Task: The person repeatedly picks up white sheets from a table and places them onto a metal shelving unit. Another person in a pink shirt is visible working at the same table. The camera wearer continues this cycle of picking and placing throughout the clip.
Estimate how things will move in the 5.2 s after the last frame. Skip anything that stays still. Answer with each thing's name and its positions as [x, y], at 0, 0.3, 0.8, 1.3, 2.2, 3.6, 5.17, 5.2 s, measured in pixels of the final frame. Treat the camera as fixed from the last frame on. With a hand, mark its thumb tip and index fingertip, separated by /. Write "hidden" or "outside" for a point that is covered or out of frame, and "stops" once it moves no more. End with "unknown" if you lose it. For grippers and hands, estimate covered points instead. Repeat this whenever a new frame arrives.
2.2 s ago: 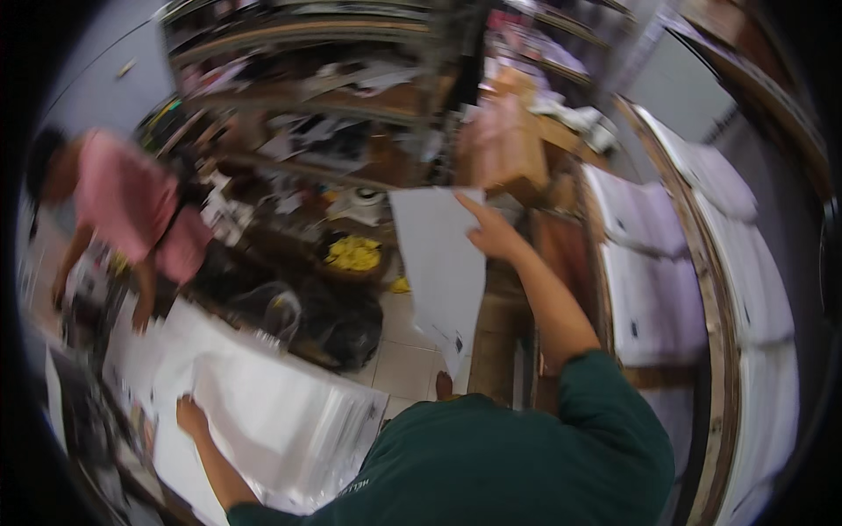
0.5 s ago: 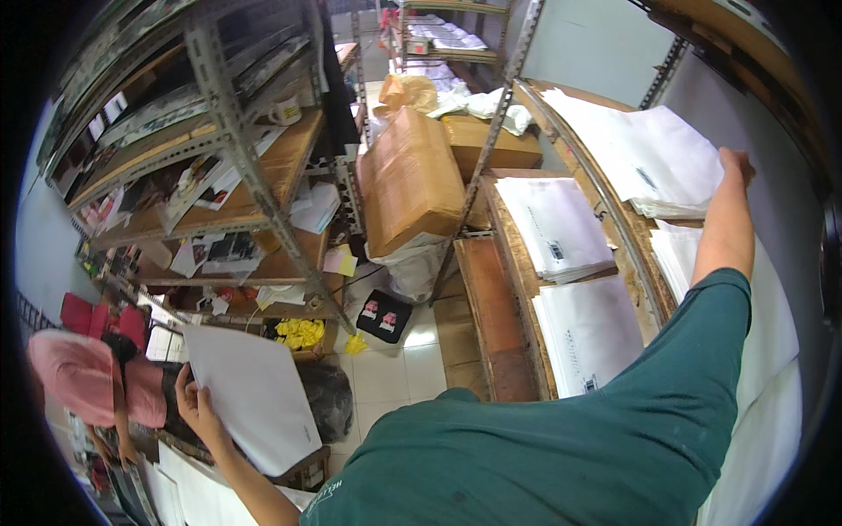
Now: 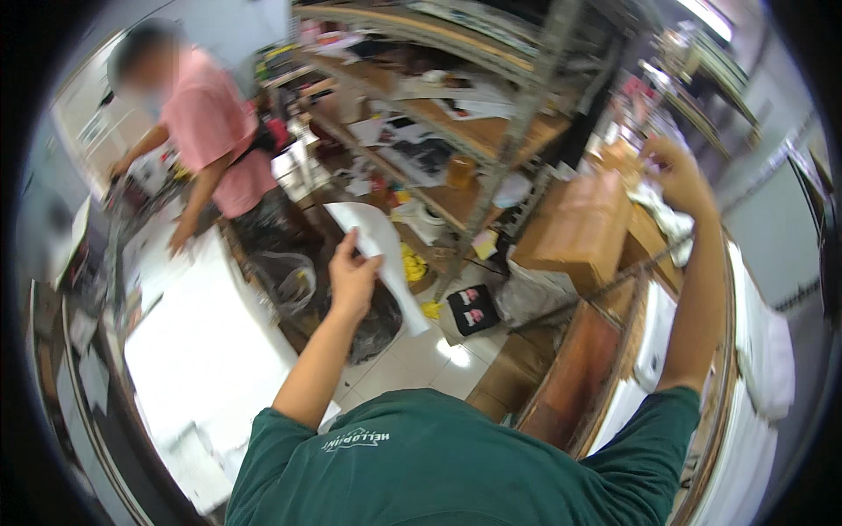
white printed sheet: [379, 256] [381, 284] [374, 325] [428, 329] [611, 460] [640, 442] stops
white printed sheet: hidden [164, 259] [164, 259] [177, 280] [270, 307] [404, 296] [412, 346] [411, 350]
left hand: [380, 260]/[357, 230] [379, 275]/[346, 260] [278, 310]/[253, 296] [178, 321]/[179, 316] [258, 265]/[262, 229] [355, 241]/[360, 234] [189, 366]/[164, 353] [182, 357]/[154, 343]
right hand: [649, 171]/[646, 156] [433, 366]/[412, 342] [442, 295]/[434, 284] [492, 319]/[484, 299] [704, 431]/[712, 430] [469, 330]/[459, 325] [475, 341]/[482, 315] [474, 343]/[479, 316]

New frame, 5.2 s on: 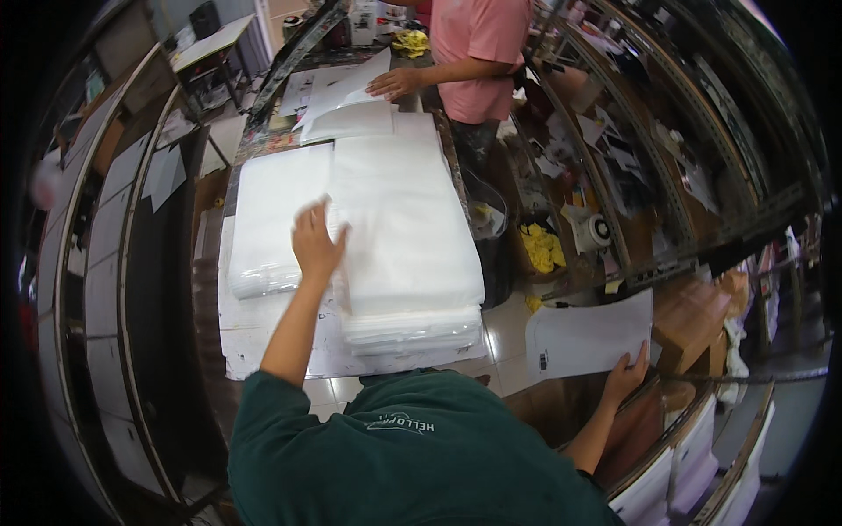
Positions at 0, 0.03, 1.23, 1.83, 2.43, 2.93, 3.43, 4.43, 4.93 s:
white printed sheet: [588, 335] [587, 338] [616, 508] [620, 504] [631, 507] [624, 525] stops
white printed sheet: [349, 95] [349, 95] [473, 185] [526, 274] [599, 355] [607, 382] [498, 444] [400, 453] [433, 459]
left hand: [347, 227]/[327, 198] [339, 213]/[317, 180] [455, 190]/[447, 181] [529, 279]/[531, 268] [587, 333]/[602, 313] [607, 347]/[635, 325] [578, 394]/[594, 367] [576, 433]/[583, 413] [427, 411]/[455, 382]
right hand: [629, 357]/[646, 341] [627, 358]/[645, 342] outside outside [613, 521]/[619, 524] [633, 471]/[645, 468] [440, 488]/[478, 481] [492, 493]/[508, 483] [535, 511]/[576, 499]

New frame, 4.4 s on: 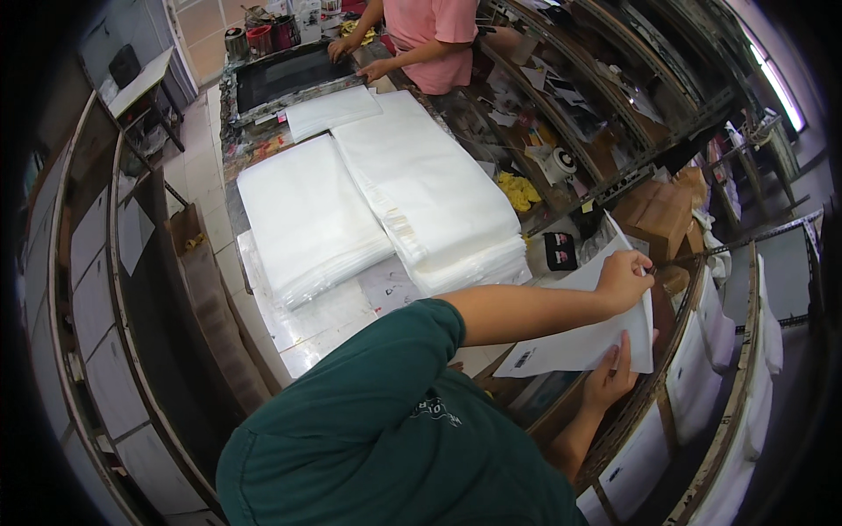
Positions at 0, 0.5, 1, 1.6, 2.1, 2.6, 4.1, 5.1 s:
white printed sheet: [585, 322] [577, 344] [599, 349] [579, 358] [583, 372] [625, 432] [624, 446] [640, 457]
white printed sheet: [331, 110] [331, 110] [331, 110] [331, 110] [342, 118] [393, 155] [563, 367] [580, 392]
left hand: [651, 280]/[647, 268] [548, 314]/[549, 287] [429, 297]/[421, 277] [348, 210]/[333, 189] [313, 162]/[315, 140] [331, 180]/[329, 171] [545, 301]/[562, 284] [557, 375]/[562, 332]
right hand: [622, 350]/[632, 331] [643, 365]/[665, 341] [656, 345]/[677, 317] [631, 379]/[660, 349] [603, 395]/[632, 367] [642, 488]/[661, 492] [614, 498]/[620, 499] [562, 407]/[585, 384]

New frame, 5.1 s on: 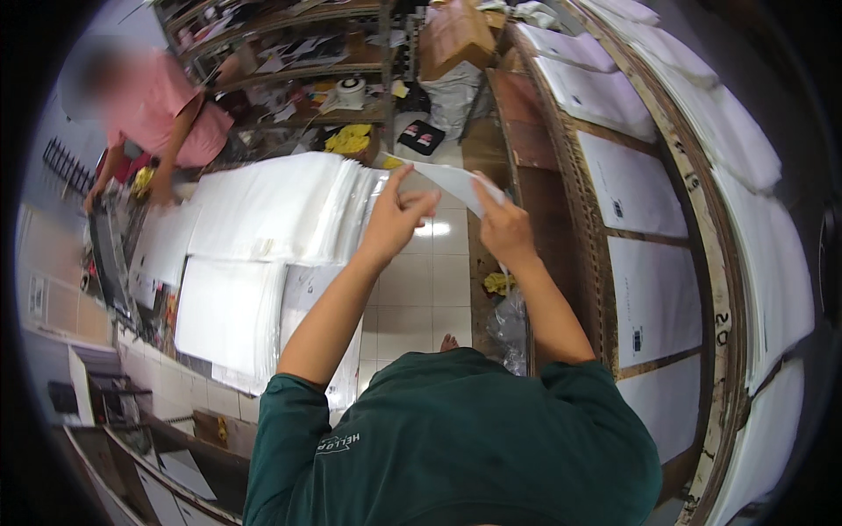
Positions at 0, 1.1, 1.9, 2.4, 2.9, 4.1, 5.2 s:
white printed sheet: [454, 184] [445, 277] [634, 281] [623, 272] [625, 269] [642, 305] [642, 305]
white printed sheet: [163, 247] [163, 261] [217, 308] [227, 304] [259, 289] [454, 391] [402, 386]
left hand: [437, 197]/[414, 171] [216, 292]/[211, 288] [192, 329]/[187, 326] [196, 333]/[189, 328] [216, 305]/[207, 276] [326, 360]/[317, 341] [280, 394]/[271, 370]
right hand: [490, 214]/[475, 179] [507, 281]/[499, 236] [690, 321]/[701, 316] [685, 307]/[693, 303] [676, 311]/[684, 306] [540, 355]/[543, 319] [503, 356]/[509, 317]

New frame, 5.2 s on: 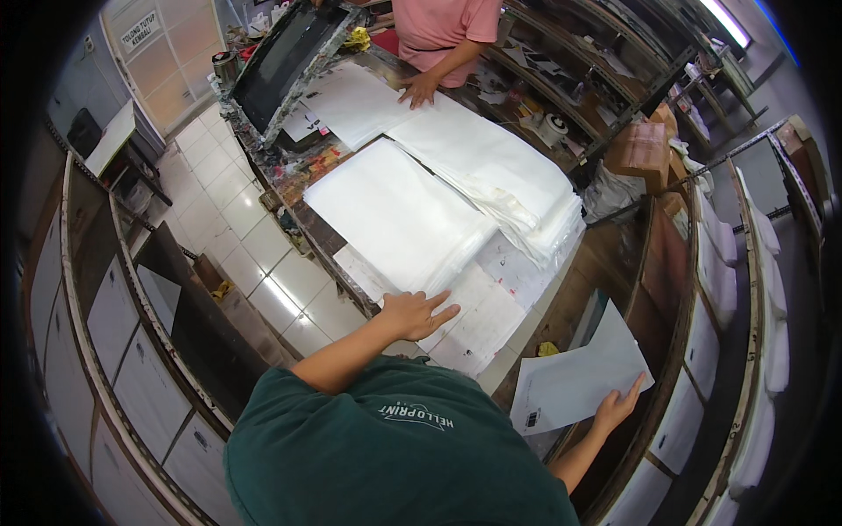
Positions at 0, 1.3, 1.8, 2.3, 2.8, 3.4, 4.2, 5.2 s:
white printed sheet: [585, 375] [586, 403] [612, 486] [601, 480] [604, 474] [625, 519] stops
white printed sheet: [353, 103] [401, 146] [467, 230] [537, 270] [585, 342] [642, 406] [484, 460] [461, 417]
left hand: [452, 317]/[443, 290] [412, 186]/[406, 182] [447, 216]/[432, 206] [528, 259]/[508, 255] [599, 292]/[586, 288] [606, 363]/[617, 345] [482, 435]/[500, 420] [341, 221]/[341, 207]
right hand: [619, 396]/[645, 372] [625, 427]/[656, 406] outside outside outside [550, 429]/[568, 419] [501, 484]/[531, 474] [495, 464]/[537, 458]

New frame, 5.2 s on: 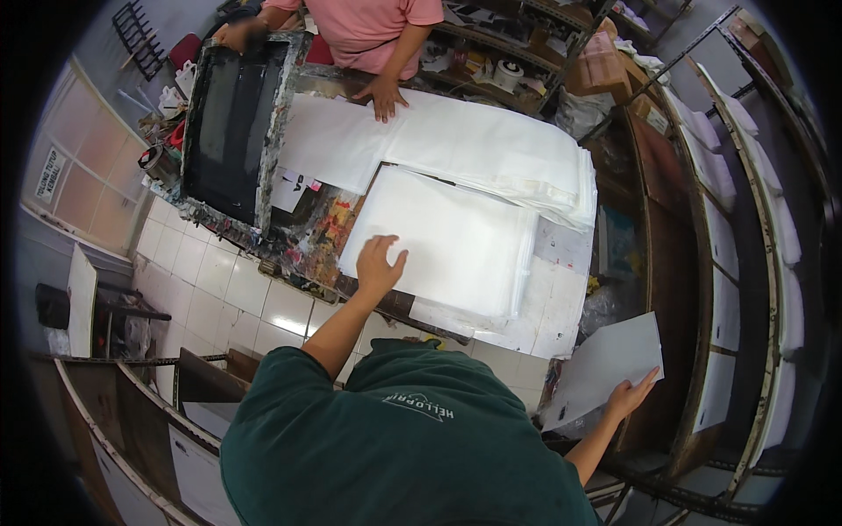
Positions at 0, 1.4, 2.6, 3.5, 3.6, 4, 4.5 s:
white printed sheet: [605, 368] outside outside outside outside outside hidden
white printed sheet: [331, 139] [517, 244] [610, 262] [668, 420] [670, 431] [634, 425] [562, 418]
left hand: [403, 253]/[396, 240] [542, 194]/[552, 181] [627, 205]/[632, 188] [697, 375]/[683, 384] [690, 389]/[667, 396] [657, 417]/[644, 391] [429, 356]/[437, 326]

